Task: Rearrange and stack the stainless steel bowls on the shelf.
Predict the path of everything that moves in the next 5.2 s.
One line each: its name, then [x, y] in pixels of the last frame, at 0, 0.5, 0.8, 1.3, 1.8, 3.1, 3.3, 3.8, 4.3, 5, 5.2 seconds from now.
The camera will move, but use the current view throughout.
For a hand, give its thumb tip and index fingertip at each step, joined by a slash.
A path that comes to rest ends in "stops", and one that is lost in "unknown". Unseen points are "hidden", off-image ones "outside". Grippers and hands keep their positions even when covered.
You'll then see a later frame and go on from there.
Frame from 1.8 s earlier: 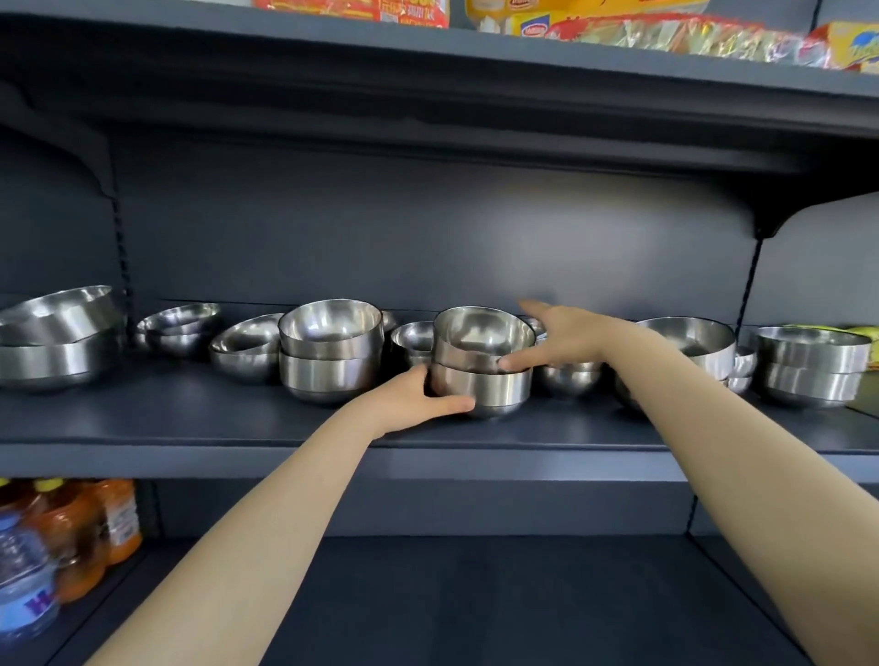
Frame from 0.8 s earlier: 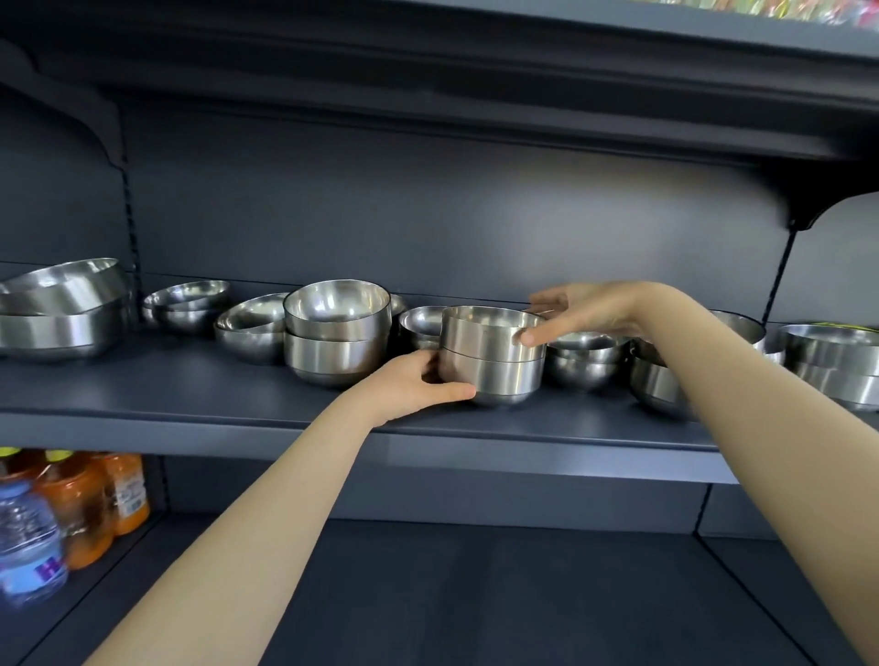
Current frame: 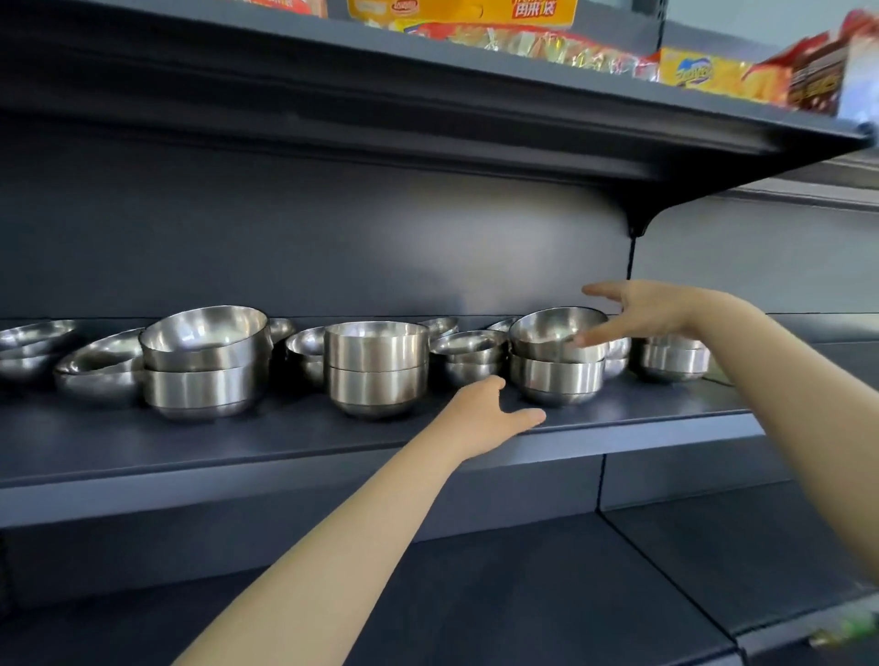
stack of two large steel bowls: [558, 356] [563, 354] [562, 357] [557, 361] [560, 358] [519, 362] stops
left hand: [547, 409]/[503, 374] [572, 379]/[526, 366] [576, 380]/[536, 365] [570, 380]/[531, 363] [569, 394]/[530, 381] [694, 358]/[641, 358] [698, 355]/[648, 355] [696, 357]/[648, 354] [662, 378]/[617, 371] [627, 370]/[591, 374] [625, 367]/[581, 364]
right hand: [571, 341]/[577, 287] [590, 339]/[580, 301] [607, 339]/[581, 304] [604, 339]/[579, 311] [632, 356]/[599, 316] [707, 332]/[691, 308] [714, 334]/[684, 313] [711, 332]/[680, 306] [676, 325]/[646, 295] [634, 343]/[592, 327] [623, 346]/[598, 330]

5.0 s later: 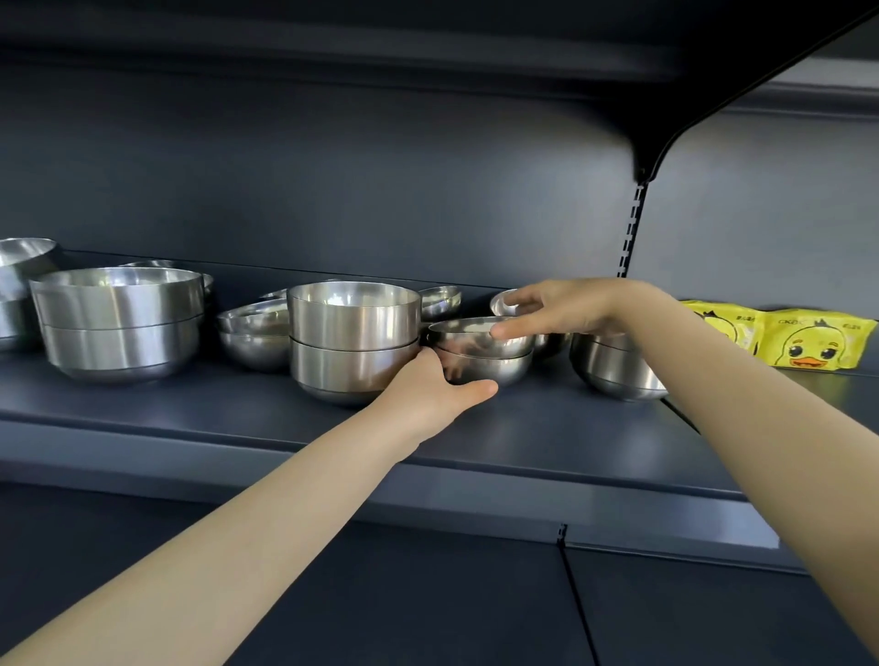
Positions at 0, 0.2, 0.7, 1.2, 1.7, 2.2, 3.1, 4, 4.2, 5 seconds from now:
stack of two large steel bowls: [354, 342] [354, 342] [354, 342] [354, 342] [354, 342] [354, 342] [354, 342] [354, 342] [354, 342] [415, 348]
stack of two small steel bowls: [479, 352] [482, 350] [489, 349] [489, 353] [486, 349] [488, 346] [491, 347] [554, 372] [542, 375] [542, 375]
left hand: [491, 379]/[455, 376] [499, 374]/[454, 359] [494, 370]/[457, 361] [491, 374]/[468, 365] [486, 377]/[473, 356] [487, 373]/[467, 357] [490, 378]/[474, 357] [536, 410]/[497, 361] [440, 413]/[424, 379] [344, 390]/[352, 341]
right hand: [480, 339]/[493, 309] [499, 342]/[502, 315] [510, 355]/[511, 314] [520, 310]/[522, 270] [500, 302]/[539, 287] [497, 315]/[529, 273] [501, 302]/[521, 265] [565, 393]/[516, 325] [493, 362]/[459, 299] [392, 339]/[420, 275]

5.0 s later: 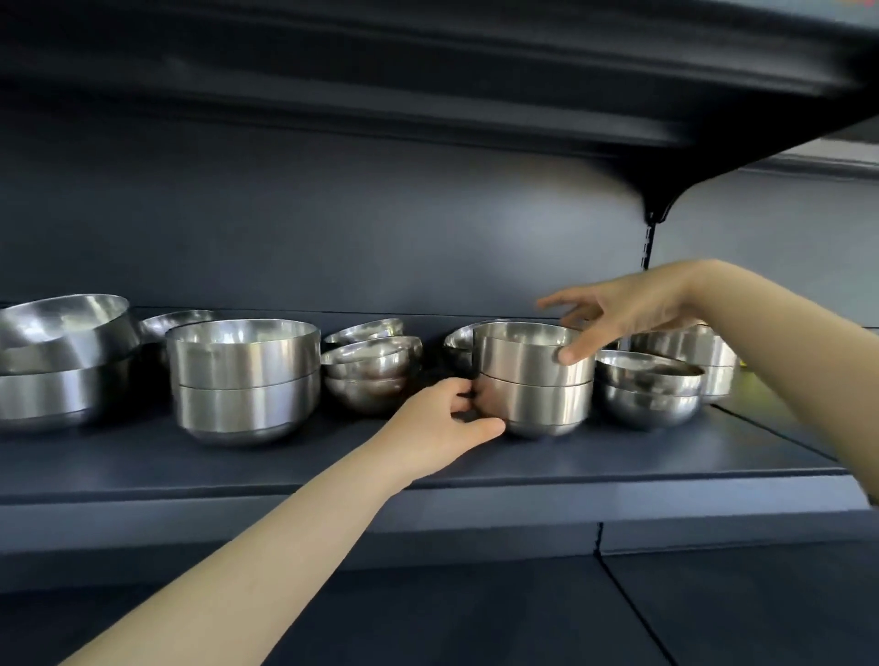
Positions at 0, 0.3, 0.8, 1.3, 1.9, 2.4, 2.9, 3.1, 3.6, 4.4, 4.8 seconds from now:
stack of two large steel bowls: [534, 378] [553, 382] stops
left hand: [505, 422]/[477, 377] [460, 427]/[431, 388] [362, 408]/[340, 418] [376, 390]/[343, 386] [376, 391]/[348, 387] [379, 391]/[344, 387] [380, 392]/[344, 385] [385, 396]/[354, 383] [376, 403]/[355, 381] [375, 402]/[355, 376] [376, 403]/[350, 373]
right hand: [561, 371]/[532, 312] [506, 347]/[498, 303] [368, 332]/[379, 308] [357, 365]/[377, 327] [365, 369]/[399, 328] [358, 374]/[385, 330] [366, 371]/[381, 327] [382, 333]/[395, 311] [370, 315]/[385, 293] [374, 339]/[390, 340] [349, 327]/[369, 306]

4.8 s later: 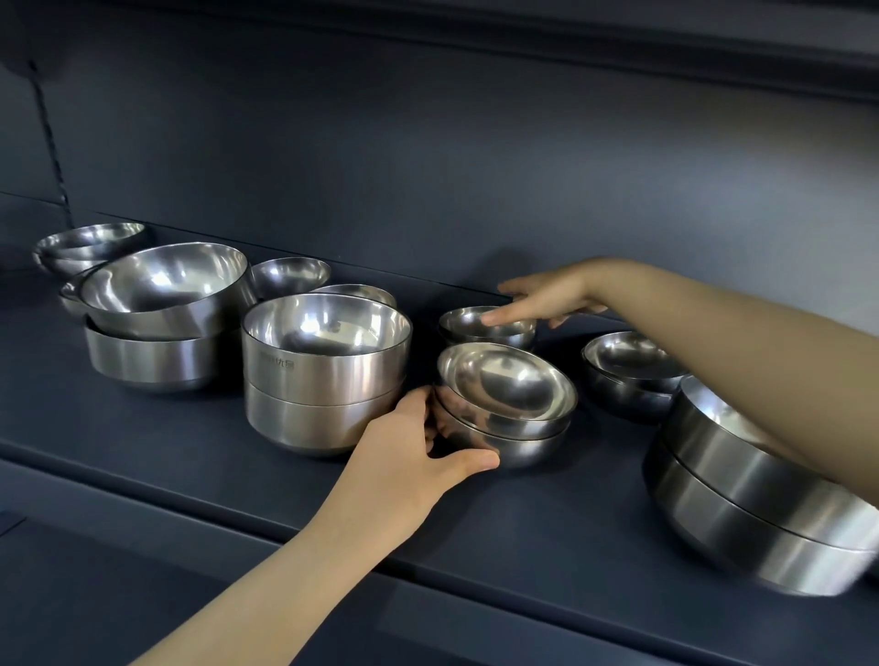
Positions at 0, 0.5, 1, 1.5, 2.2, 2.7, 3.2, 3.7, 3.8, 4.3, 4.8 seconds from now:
stack of two large steel bowls: [325, 373] [325, 373] [325, 373] [325, 373] [325, 373] [325, 373] [325, 373] [325, 373] [325, 373] [321, 380] [387, 396]
stack of two small steel bowls: [504, 404] [501, 401] [503, 402] [505, 403] [509, 403] [511, 402] [521, 407] [531, 432] stops
left hand: [497, 457]/[472, 412] [500, 451]/[470, 410] [500, 450]/[470, 410] [499, 454]/[471, 412] [501, 454]/[474, 411] [499, 454]/[472, 412] [502, 457]/[486, 418] [504, 477]/[464, 389] [465, 508]/[443, 427] [278, 430]/[245, 362] [314, 443]/[326, 377]
right hand: [474, 326]/[499, 290] [445, 335]/[492, 295] [450, 327]/[492, 310] [475, 315]/[520, 277] [598, 368]/[624, 312] [601, 365]/[626, 318] [614, 361]/[586, 318] [618, 414]/[573, 324] [557, 422]/[535, 329] [346, 396]/[388, 294] [409, 405]/[451, 318]

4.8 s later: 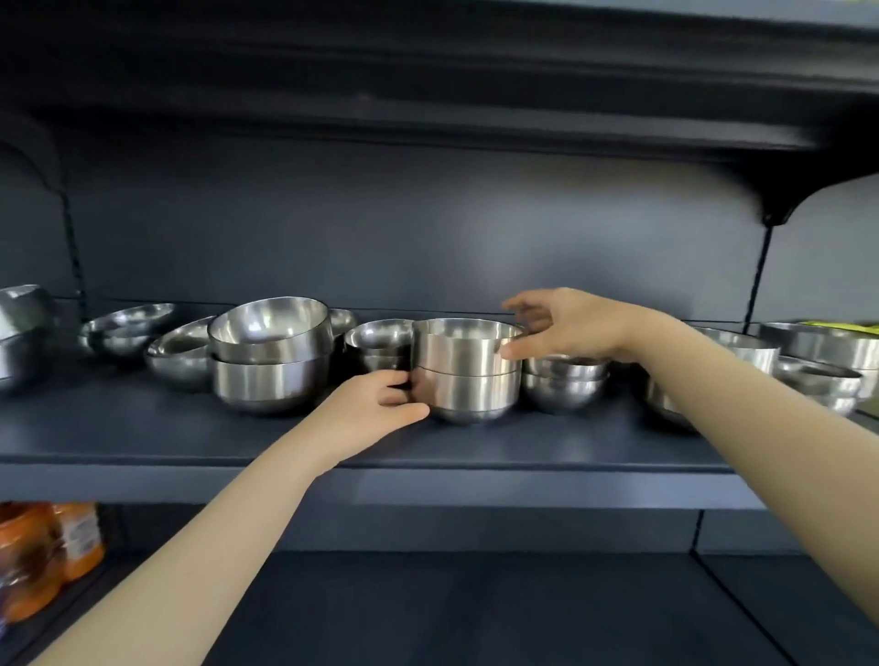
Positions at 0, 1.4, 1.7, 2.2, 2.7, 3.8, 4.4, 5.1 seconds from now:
stack of two large steel bowls: [467, 368] [492, 371] stops
stack of two large steel bowls: [271, 354] [254, 363] [255, 362] [247, 363] [242, 365] [276, 366] [358, 372] [369, 366]
stack of two small steel bowls: [379, 345] [379, 345] [379, 345] [379, 345] [400, 351] [313, 332] stops
left hand: [428, 407]/[411, 371] [207, 397]/[211, 363] [205, 397]/[212, 362] [193, 397]/[201, 360] [190, 398]/[190, 362] [211, 403]/[233, 370] [307, 410]/[307, 362] [148, 391]/[141, 358]
right hand: [498, 358]/[497, 309] [231, 339]/[258, 288] [238, 349]/[261, 294] [311, 304]/[328, 286] [339, 342]/[401, 305] [250, 336]/[290, 302] [348, 337]/[360, 297] [148, 326]/[181, 291]

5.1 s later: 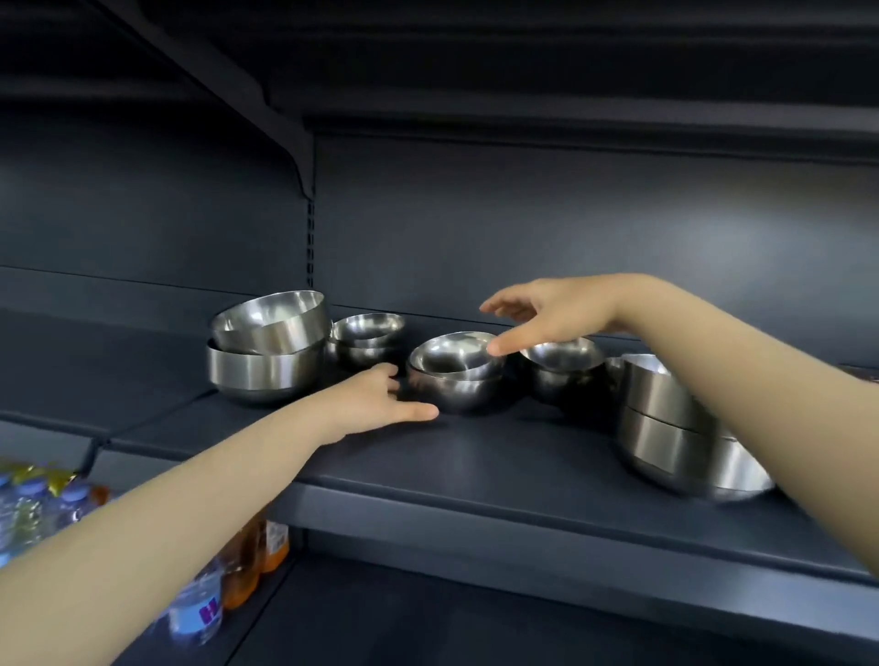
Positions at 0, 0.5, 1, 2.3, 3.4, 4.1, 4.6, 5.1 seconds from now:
stack of two small steel bowls: [456, 371] [445, 367] [444, 367] [441, 366] [440, 366] [448, 362] [461, 354] [458, 352]
stack of two small steel bowls: [563, 369] [563, 369] [563, 369] [538, 360] [544, 365] [534, 363] stops
left hand: [440, 415]/[400, 372] [430, 395]/[420, 380] [434, 393]/[427, 375] [429, 391]/[428, 371] [430, 390]/[426, 373] [440, 384]/[426, 376] [457, 374]/[433, 368] [400, 415]/[391, 378]
right hand: [483, 351]/[475, 309] [425, 362]/[454, 302] [434, 370]/[451, 314] [507, 353]/[571, 321] [521, 346]/[574, 327] [509, 306]/[530, 314] [523, 305]/[549, 301] [457, 314]/[471, 304]

